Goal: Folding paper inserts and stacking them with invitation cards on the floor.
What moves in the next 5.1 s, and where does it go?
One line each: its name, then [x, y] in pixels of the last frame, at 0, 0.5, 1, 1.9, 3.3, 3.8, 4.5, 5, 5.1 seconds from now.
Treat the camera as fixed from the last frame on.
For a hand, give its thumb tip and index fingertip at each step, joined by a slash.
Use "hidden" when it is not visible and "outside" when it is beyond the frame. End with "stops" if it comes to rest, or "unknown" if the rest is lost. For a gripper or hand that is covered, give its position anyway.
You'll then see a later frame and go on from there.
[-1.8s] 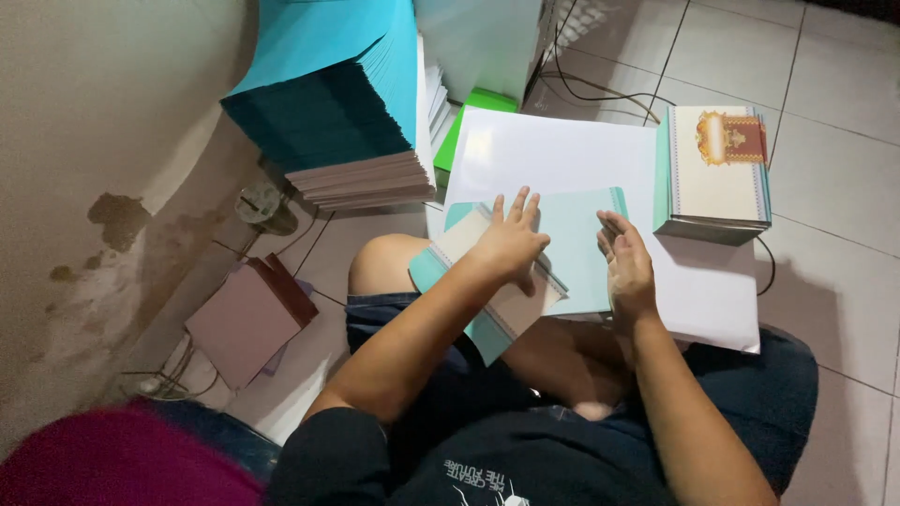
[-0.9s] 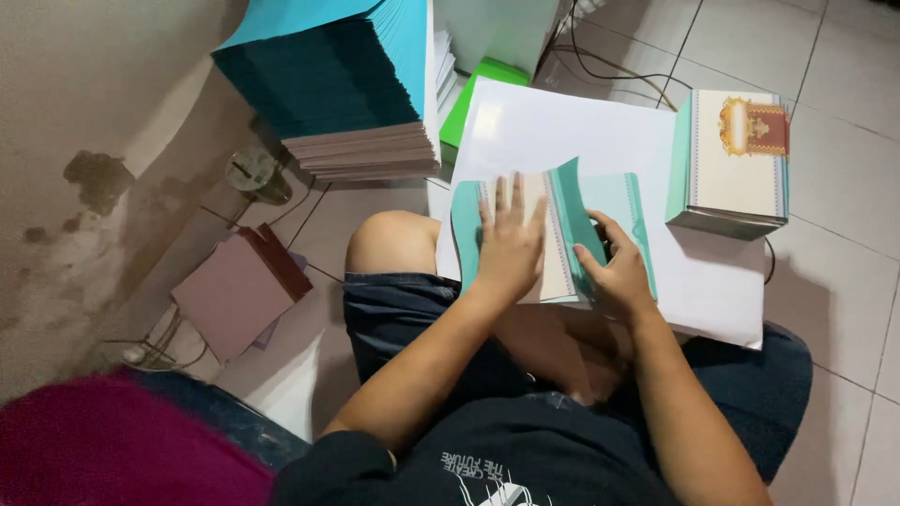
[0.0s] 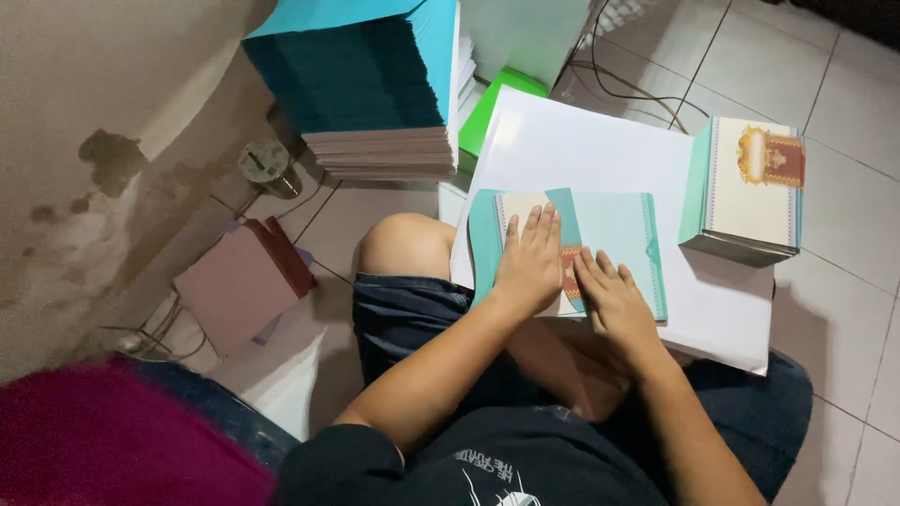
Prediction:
cream and teal invitation card: [540, 253] [553, 251] [549, 254] [547, 253] [744, 177] [754, 178] stops
cream and teal invitation card: hidden hidden hidden hidden [578, 248] [578, 248] [569, 251] [556, 246] [557, 247]
left hand: [551, 254]/[558, 216] [540, 253]/[560, 207] [562, 254]/[589, 240] [565, 250]/[567, 217] [604, 234]/[612, 196] [596, 282]/[588, 231] [591, 275]/[585, 238] [601, 245]/[598, 236] [599, 243]/[600, 243]
right hand: [594, 304]/[574, 259] [607, 273]/[607, 222] [598, 275]/[578, 257] [570, 254]/[577, 215] [777, 222]/[776, 238] [787, 219]/[826, 204] [642, 288]/[667, 273] [591, 301]/[600, 258] [590, 300]/[599, 256]

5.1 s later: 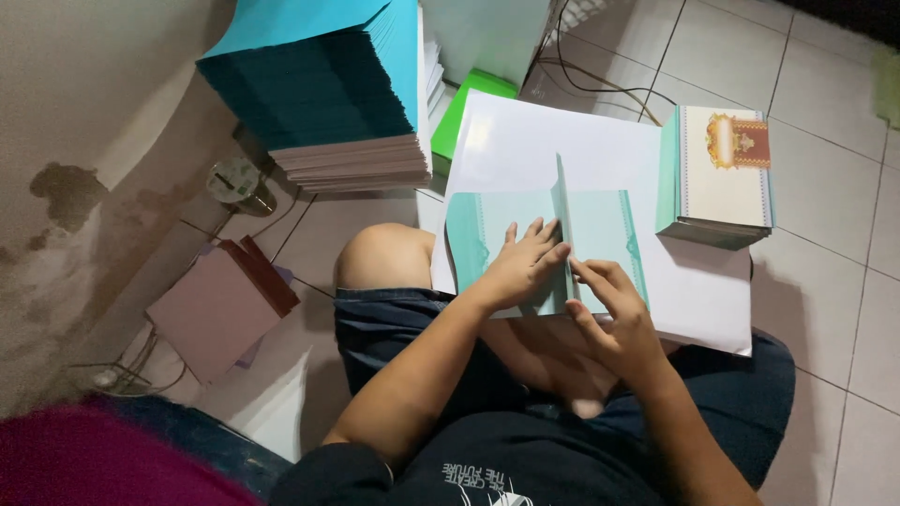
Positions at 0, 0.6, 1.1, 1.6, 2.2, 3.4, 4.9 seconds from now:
cream and teal invitation card: [529, 250] [512, 252] [505, 254] [504, 252] [507, 253] [531, 256] [517, 257]
left hand: [571, 243]/[574, 241] [518, 226]/[487, 182] [531, 241]/[528, 206] [529, 237]/[528, 205] [530, 243]/[535, 211] [513, 249]/[527, 219] [516, 251]/[527, 226]
right hand: [566, 301]/[571, 256] [553, 293]/[556, 253] [535, 242]/[537, 205] [541, 273]/[545, 235] [548, 268]/[563, 224] [581, 273]/[578, 236] [557, 295]/[556, 246]

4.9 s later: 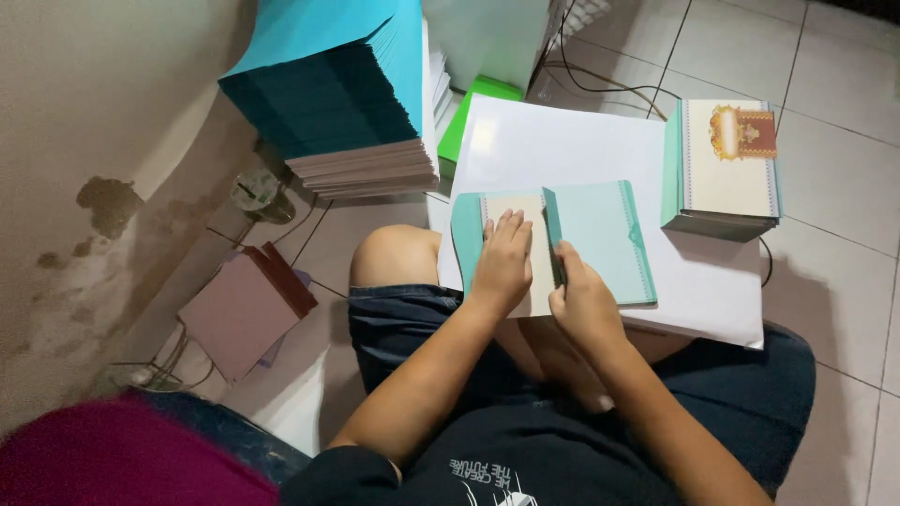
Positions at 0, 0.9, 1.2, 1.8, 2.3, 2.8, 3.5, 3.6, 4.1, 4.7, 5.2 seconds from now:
cream and teal invitation card: [520, 253] [518, 250] [517, 250] [522, 250] [521, 251] [583, 273] [730, 161] stops
stack of unfolded mint-green sheets: [579, 245] [579, 245] [579, 245] [579, 245] [579, 245] [579, 245] [579, 245] [579, 245] [579, 245] [536, 249] [547, 251]
left hand: [520, 247]/[531, 223] [531, 251]/[534, 209] [533, 247]/[532, 214] [535, 246]/[529, 211] [557, 323]/[546, 244] [573, 273]/[598, 266] [571, 254]/[579, 236] [577, 256]/[577, 230] [576, 269]/[565, 231] [471, 235]/[441, 221] [474, 234]/[447, 224]
right hand: [560, 289]/[559, 240] [557, 289]/[569, 242] [546, 266]/[547, 229] [535, 227]/[532, 192] [565, 277]/[564, 240] [611, 280]/[602, 262] [751, 187]/[784, 176] [756, 190]/[799, 176] [630, 272]/[646, 258] [617, 268]/[642, 257] [624, 259]/[635, 265]

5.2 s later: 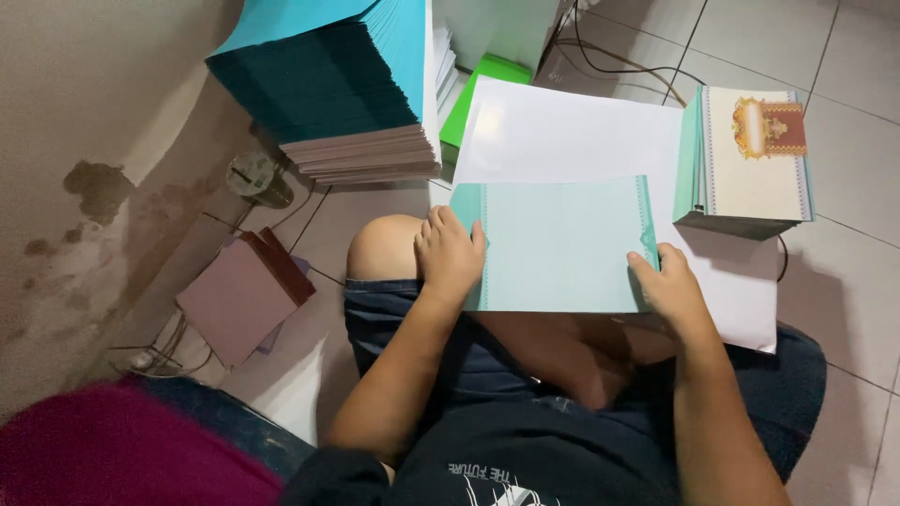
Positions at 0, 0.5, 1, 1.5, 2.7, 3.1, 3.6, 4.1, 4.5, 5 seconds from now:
stack of unfolded mint-green sheets: [551, 246] [563, 248] [571, 248] [597, 234] [565, 222] [565, 222] [565, 221] [562, 221] [564, 225] [588, 231]
left hand: [475, 224]/[448, 213] [480, 222]/[462, 212] [484, 226]/[471, 199] [500, 227]/[488, 199] [590, 287]/[597, 282] [614, 286]/[614, 279] [629, 290]/[617, 282] [658, 303]/[635, 295] [577, 239]/[577, 213] [579, 252]/[575, 218]
right hand: [632, 253]/[644, 259] [642, 251]/[657, 266] [655, 248]/[674, 231] [666, 269]/[692, 247] [642, 242]/[646, 234] [640, 244]/[644, 234] [640, 247]/[644, 239] [639, 246]/[643, 237] [635, 248]/[643, 235] [631, 256]/[661, 222]

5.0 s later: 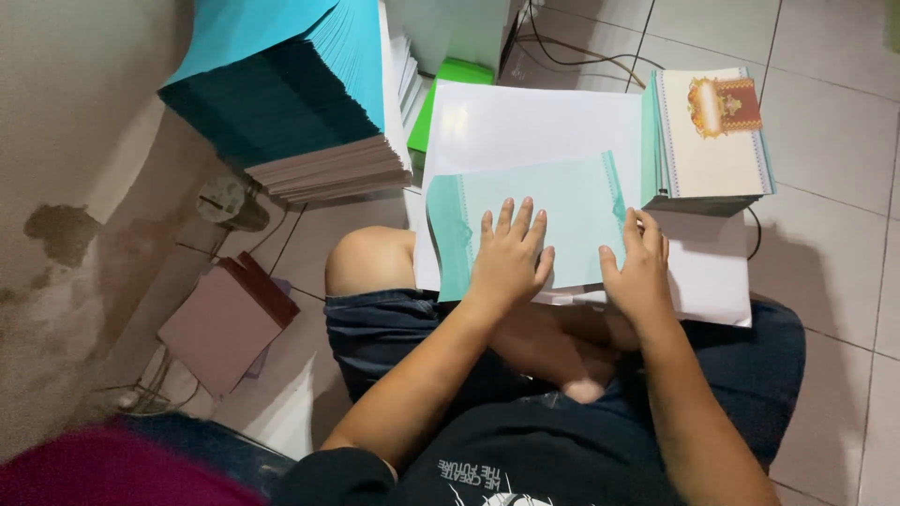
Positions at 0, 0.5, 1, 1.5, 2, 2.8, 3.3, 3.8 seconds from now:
cream and teal invitation card: [527, 226] [503, 229] [494, 235] [494, 235] [494, 233] [532, 229] [517, 241] [509, 244]
left hand: [552, 249]/[546, 216] [538, 253]/[538, 224] [523, 233]/[521, 200] [524, 232]/[521, 200] [528, 232]/[521, 200] [496, 192]/[502, 178] [509, 225]/[510, 185] [535, 243]/[525, 202]
right hand: [604, 248]/[629, 211] [585, 267]/[542, 238] [553, 276]/[543, 239] [555, 260]/[534, 219] [545, 222]/[526, 185] [635, 227]/[626, 200] [565, 256]/[554, 235] [534, 239]/[528, 201]

